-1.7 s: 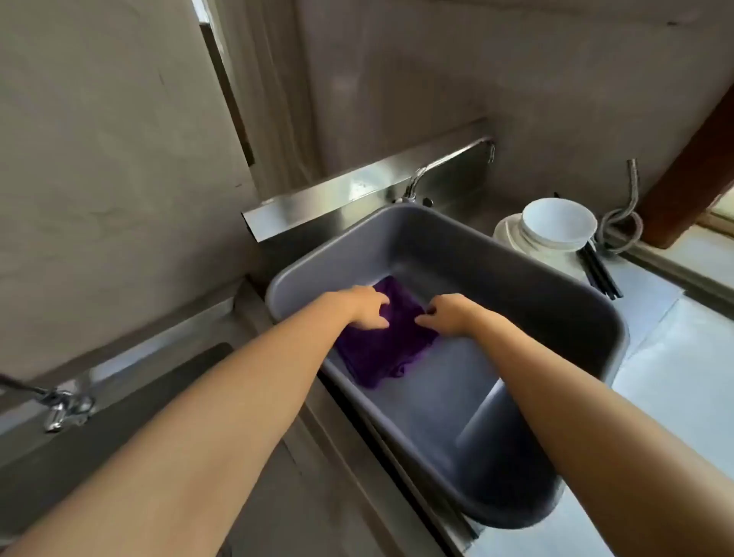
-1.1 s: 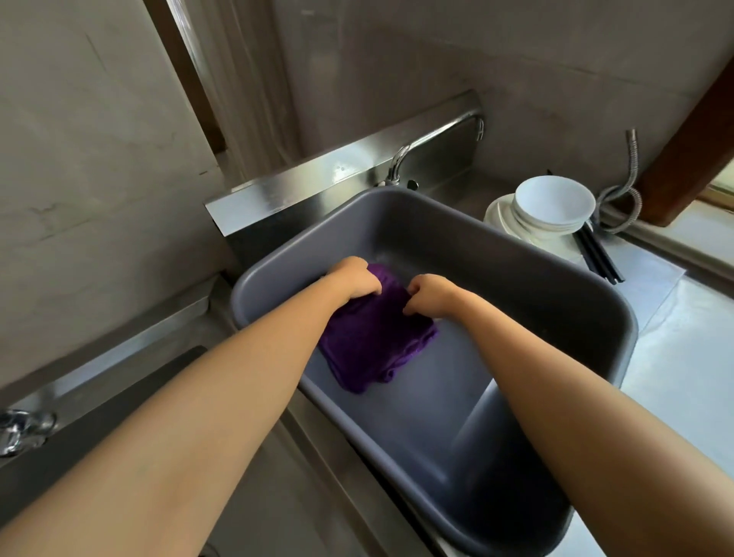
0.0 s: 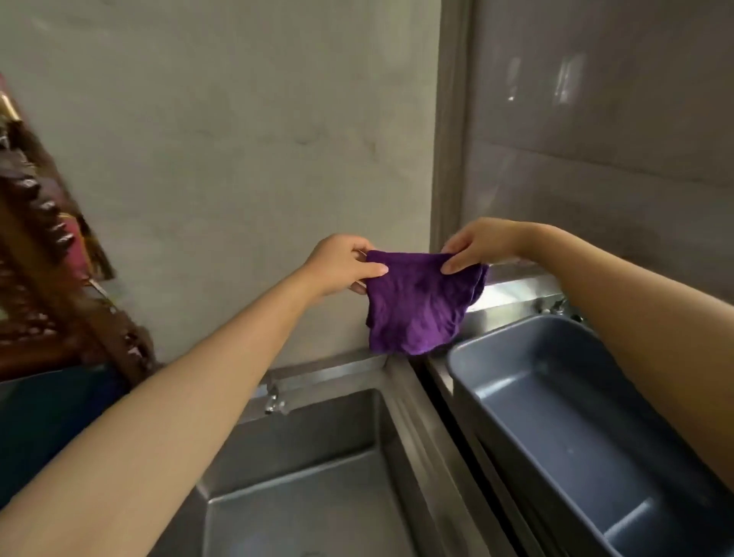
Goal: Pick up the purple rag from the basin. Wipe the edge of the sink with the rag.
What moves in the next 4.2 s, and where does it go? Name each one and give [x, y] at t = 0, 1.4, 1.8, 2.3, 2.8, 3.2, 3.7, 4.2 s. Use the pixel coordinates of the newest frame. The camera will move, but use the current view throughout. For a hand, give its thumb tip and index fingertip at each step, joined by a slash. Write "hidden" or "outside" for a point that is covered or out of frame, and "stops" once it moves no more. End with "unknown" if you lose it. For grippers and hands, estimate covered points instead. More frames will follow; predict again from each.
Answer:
purple rag: [421, 301] outside [125, 513] [144, 457] [155, 440] [190, 430] [195, 419] [149, 437]
left hand: [383, 271]/[383, 266] outside outside/[79, 529] [113, 531]/[102, 517] [136, 473]/[120, 454] stops
right hand: [445, 272]/[442, 275] outside/[103, 527] [116, 517]/[128, 482] [141, 458]/[149, 435] [154, 438]/[157, 426] [199, 422]/[196, 416] [185, 423]/[194, 408] [144, 432]/[145, 431]

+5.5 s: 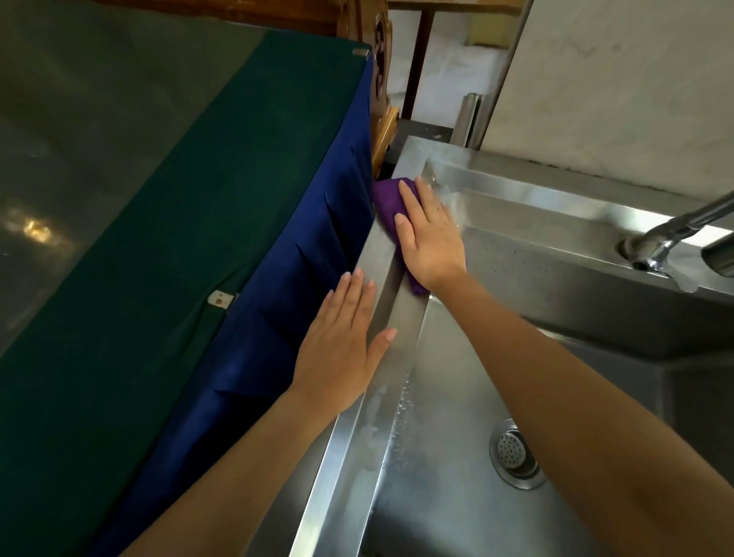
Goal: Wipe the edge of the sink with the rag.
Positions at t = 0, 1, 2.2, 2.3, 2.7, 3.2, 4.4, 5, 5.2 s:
purple rag: [396, 218] [329, 409] outside outside outside outside outside outside outside
left hand: [393, 323]/[366, 279] outside/[284, 502] outside outside outside outside outside outside outside
right hand: [402, 212]/[406, 180] [335, 417]/[338, 370] outside outside outside outside outside outside outside

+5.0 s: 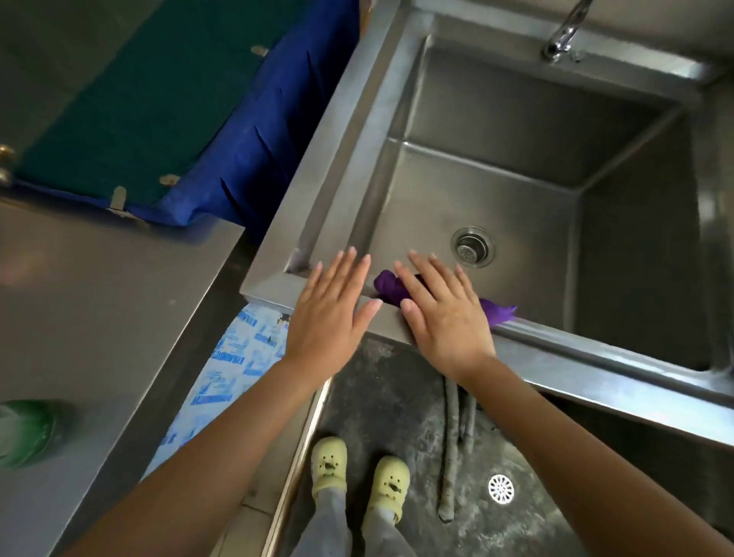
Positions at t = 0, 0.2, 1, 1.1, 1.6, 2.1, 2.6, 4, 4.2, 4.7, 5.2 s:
purple rag: [430, 295] [437, 295] [587, 343] [606, 350] [716, 387] outside outside outside outside outside [725, 175]
left hand: [377, 291]/[361, 254] [377, 291]/[360, 268] [481, 318]/[458, 282] [486, 317]/[463, 282] [612, 365]/[578, 315] [644, 379]/[613, 331] [696, 394]/[670, 341] outside outside outside [728, 179]/outside
right hand: [405, 297]/[399, 265] [403, 299]/[391, 277] [560, 340]/[546, 323] [582, 346]/[567, 329] [688, 377]/[669, 358] [721, 389]/[706, 371] outside outside outside outside outside

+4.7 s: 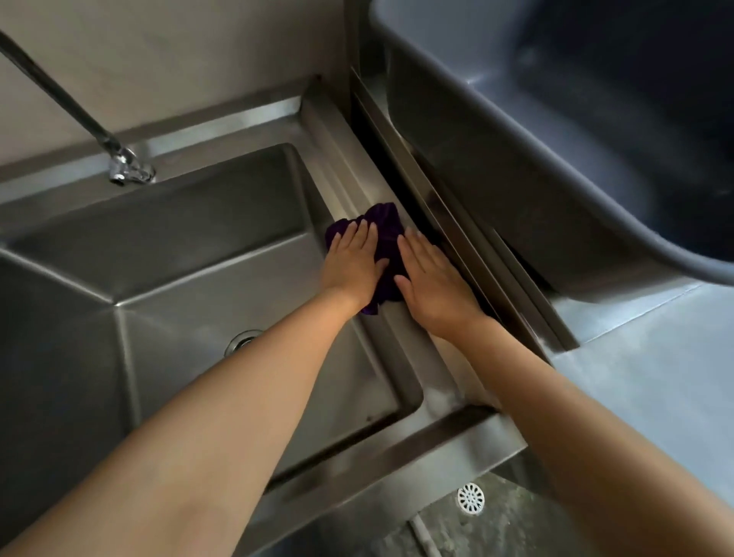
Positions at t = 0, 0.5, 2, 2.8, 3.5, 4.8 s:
purple rag: [376, 241] [346, 191] [305, 126] [196, 134] [260, 131] [300, 134]
left hand: [384, 253]/[370, 217] [347, 194]/[337, 163] [308, 128]/[303, 109] [204, 188]/[166, 160] [210, 180]/[176, 158] [249, 162]/[225, 127]
right hand: [396, 272]/[402, 232] [364, 216]/[372, 177] [319, 133]/[316, 91] [192, 144]/[179, 118] [252, 138]/[248, 137] [286, 128]/[293, 118]

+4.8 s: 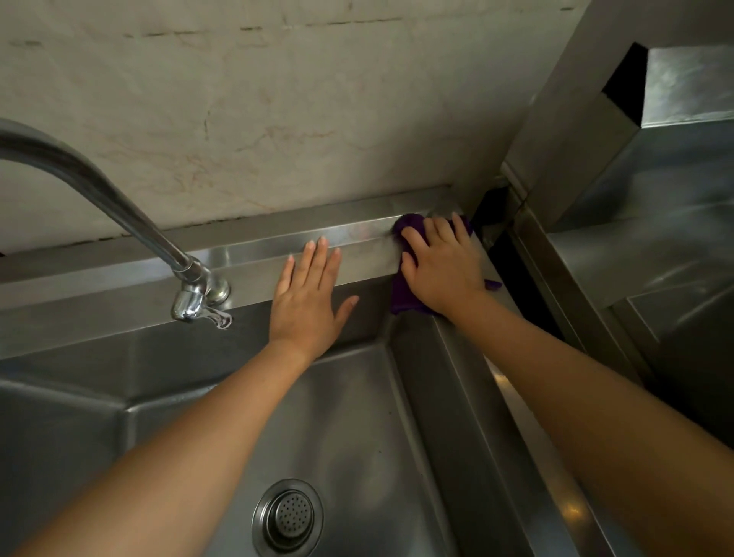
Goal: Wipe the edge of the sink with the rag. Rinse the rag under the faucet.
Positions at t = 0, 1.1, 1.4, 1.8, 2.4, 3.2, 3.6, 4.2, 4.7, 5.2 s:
purple rag: [422, 262] [429, 277] [457, 337] [492, 410] outside outside outside [125, 532] [141, 442] [125, 432]
small chrome faucet lever: [218, 317] [218, 317] [218, 317] [218, 317] [218, 317] [218, 317] [218, 317] [218, 317] [217, 316] [184, 318]
left hand: [354, 293]/[332, 243] [356, 294]/[330, 248] [352, 293]/[332, 247] [354, 292]/[329, 248] [515, 470]/[500, 416] outside outside [23, 493]/[155, 469] [93, 431]/[125, 408] [63, 430]/[114, 398]
right hand: [409, 255]/[414, 237] [423, 261]/[421, 253] [447, 326]/[443, 304] [460, 435]/[464, 383] outside/[527, 528] outside outside/[337, 529] [157, 486]/[119, 493] [200, 290]/[226, 322] [172, 292]/[189, 326]

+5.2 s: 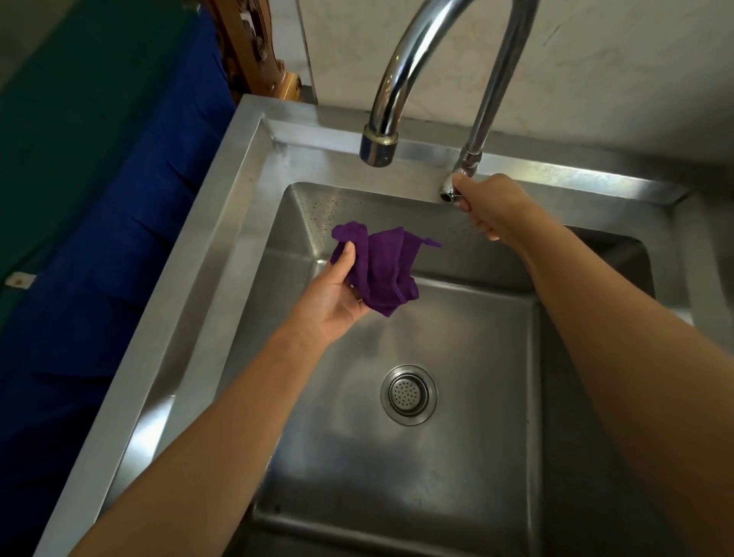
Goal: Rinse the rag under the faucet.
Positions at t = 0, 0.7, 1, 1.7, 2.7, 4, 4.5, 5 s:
purple rag: [382, 266] [383, 260] [384, 260] [384, 265] [388, 261] [361, 273] [390, 251] [383, 253]
left hand: [359, 245]/[373, 241] [360, 238]/[375, 235] [362, 239]/[378, 235] [365, 243]/[378, 238] [383, 221]/[403, 232] [370, 213]/[381, 228] [363, 209]/[379, 222] [362, 220]/[366, 226]
right hand: [455, 175]/[462, 206] [454, 177]/[461, 200] [454, 179]/[460, 201] [455, 176]/[461, 198] [391, 235]/[400, 220] [364, 200]/[379, 209] [404, 191]/[405, 224] [418, 250]/[406, 226]

